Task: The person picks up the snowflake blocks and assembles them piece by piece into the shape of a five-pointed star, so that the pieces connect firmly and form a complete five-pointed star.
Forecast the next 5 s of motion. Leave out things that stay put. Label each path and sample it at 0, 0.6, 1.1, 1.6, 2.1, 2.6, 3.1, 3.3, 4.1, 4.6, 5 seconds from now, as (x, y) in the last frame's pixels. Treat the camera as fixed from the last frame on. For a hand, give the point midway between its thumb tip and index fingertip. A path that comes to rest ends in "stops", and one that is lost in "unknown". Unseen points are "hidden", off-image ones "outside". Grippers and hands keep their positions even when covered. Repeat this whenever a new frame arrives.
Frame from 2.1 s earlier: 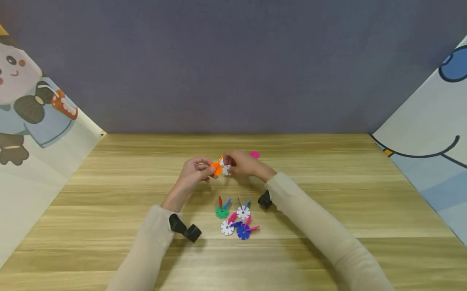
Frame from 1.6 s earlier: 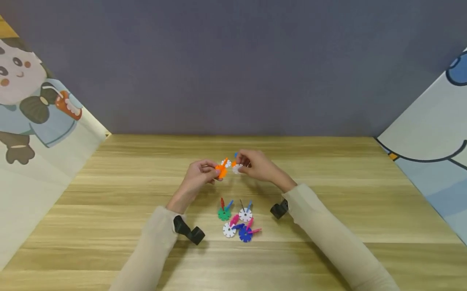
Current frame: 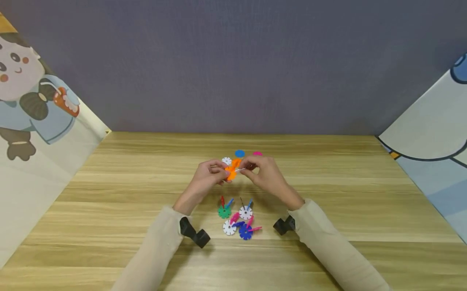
orange snowflake block assembly: (231, 173) (232, 176) (231, 172) (229, 170) (222, 164) (219, 163) (218, 162) (218, 163) (223, 166) (227, 169) (229, 171)
white snowflake disc: (240, 170) (236, 172) (235, 170) (235, 171) (232, 170) (230, 168) (228, 169) (227, 169) (231, 174) (235, 177) (237, 179)
left hand: (231, 172) (232, 173) (230, 170) (233, 165) (231, 163) (228, 161) (227, 162) (226, 161) (231, 166) (235, 169) (238, 172)
right hand: (241, 171) (239, 172) (239, 173) (239, 171) (238, 174) (251, 156) (247, 161) (248, 165) (254, 161) (249, 165) (247, 167)

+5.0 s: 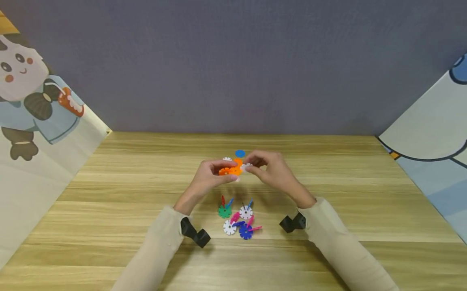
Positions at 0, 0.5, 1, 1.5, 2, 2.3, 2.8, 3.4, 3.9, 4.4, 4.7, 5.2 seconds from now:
orange snowflake block assembly: (230, 171) (232, 173) (235, 173) (236, 181) (233, 181) (229, 177) (228, 177) (228, 178) (228, 178) (229, 179) (230, 181) (233, 182)
white, brown and light blue snowflake unit: (246, 211) (246, 211) (246, 211) (246, 211) (246, 211) (246, 211) (246, 211) (248, 208) (250, 209) (258, 181) (259, 166) (261, 165)
right hand: (247, 167) (246, 169) (246, 168) (244, 172) (249, 170) (254, 185) (251, 209) (251, 208) (254, 208) (253, 182) (254, 166) (257, 165)

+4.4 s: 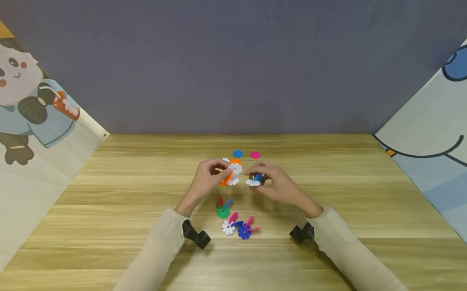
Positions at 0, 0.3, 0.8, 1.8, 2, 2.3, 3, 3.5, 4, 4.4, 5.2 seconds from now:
orange snowflake block assembly: (226, 179) (227, 181) (230, 182) (232, 182) (232, 182) (232, 183) (229, 182) (231, 183) (236, 188) (235, 190) hidden
white snowflake disc: (233, 181) (235, 182) (237, 183) (238, 183) (237, 183) (237, 185) (235, 186) (238, 184) (245, 187) (243, 190) (229, 190)
white snowflake disc: (236, 169) (237, 170) (239, 172) (239, 173) (239, 172) (239, 173) (240, 171) (240, 170) (242, 174) (245, 175) (236, 175)
white, brown and light blue snowflake unit: (255, 181) (255, 166) (257, 165) (256, 164) (256, 163) (255, 163) (255, 164) (253, 159) (250, 159) (257, 165) hidden
left hand: (233, 170) (235, 171) (237, 173) (238, 174) (238, 174) (239, 174) (241, 173) (240, 170) (241, 172) (246, 175) (238, 174)
right hand: (250, 182) (251, 166) (253, 164) (253, 164) (252, 164) (252, 164) (250, 166) (253, 166) (256, 166) (250, 172) unknown

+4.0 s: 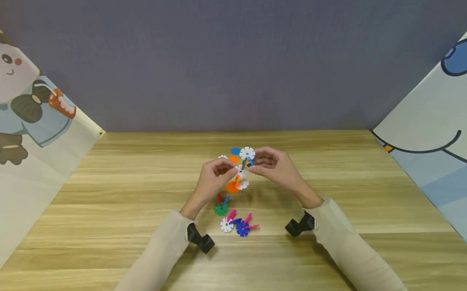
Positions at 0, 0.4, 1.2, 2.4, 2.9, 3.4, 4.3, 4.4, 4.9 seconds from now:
orange snowflake block assembly: (233, 186) (233, 187) hidden (232, 186) (233, 186) (236, 188) (225, 182) (223, 182) (220, 177)
white snowflake disc: (243, 184) (241, 188) (227, 188) (232, 191) (241, 187) (245, 188) (234, 182) (232, 180) (228, 177)
white snowflake disc: (240, 171) (242, 173) (233, 173) (239, 179) (243, 176) (239, 175) (233, 173) (232, 172) (227, 169)
white, brown and light blue snowflake unit: (247, 157) (255, 163) hidden (250, 167) (244, 159) (238, 164) (223, 160) (222, 160) (217, 157)
left hand: (239, 170) (244, 173) (235, 171) (241, 174) (239, 170) (244, 164) (233, 159) (231, 159) (227, 157)

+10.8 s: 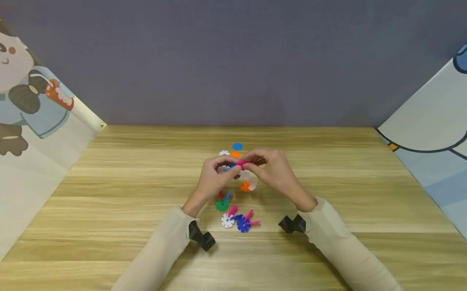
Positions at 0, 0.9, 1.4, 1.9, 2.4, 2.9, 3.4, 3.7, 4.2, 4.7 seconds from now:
orange snowflake block assembly: (245, 187) (240, 186) (242, 190) (245, 192) (242, 197) (240, 203) (241, 203) (240, 202) (239, 201) (235, 198)
white snowflake disc: (252, 185) (247, 181) (248, 185) (250, 185) (248, 192) (247, 197) (249, 197) (248, 196) (247, 195) (243, 195)
white snowflake disc: (246, 175) (238, 174) (238, 176) (239, 176) (238, 182) (239, 187) stops
white, brown and light blue snowflake unit: (230, 169) (226, 170) (225, 172) stops
magenta snowflake disc: (242, 164) (238, 163) (236, 163) (236, 163) (238, 166) (242, 172) stops
dark blue and pink snowflake unit: (244, 224) (244, 224) (244, 227) (252, 220) (260, 190) (258, 157) (257, 157) (258, 157) (256, 158) (255, 161)
left hand: (242, 167) (236, 165) (234, 163) (233, 162) (236, 167) (241, 172) stops
right hand: (244, 164) (246, 203) (251, 232) (257, 224) (260, 197) (259, 161) (257, 160) (257, 160) (254, 164) (253, 170)

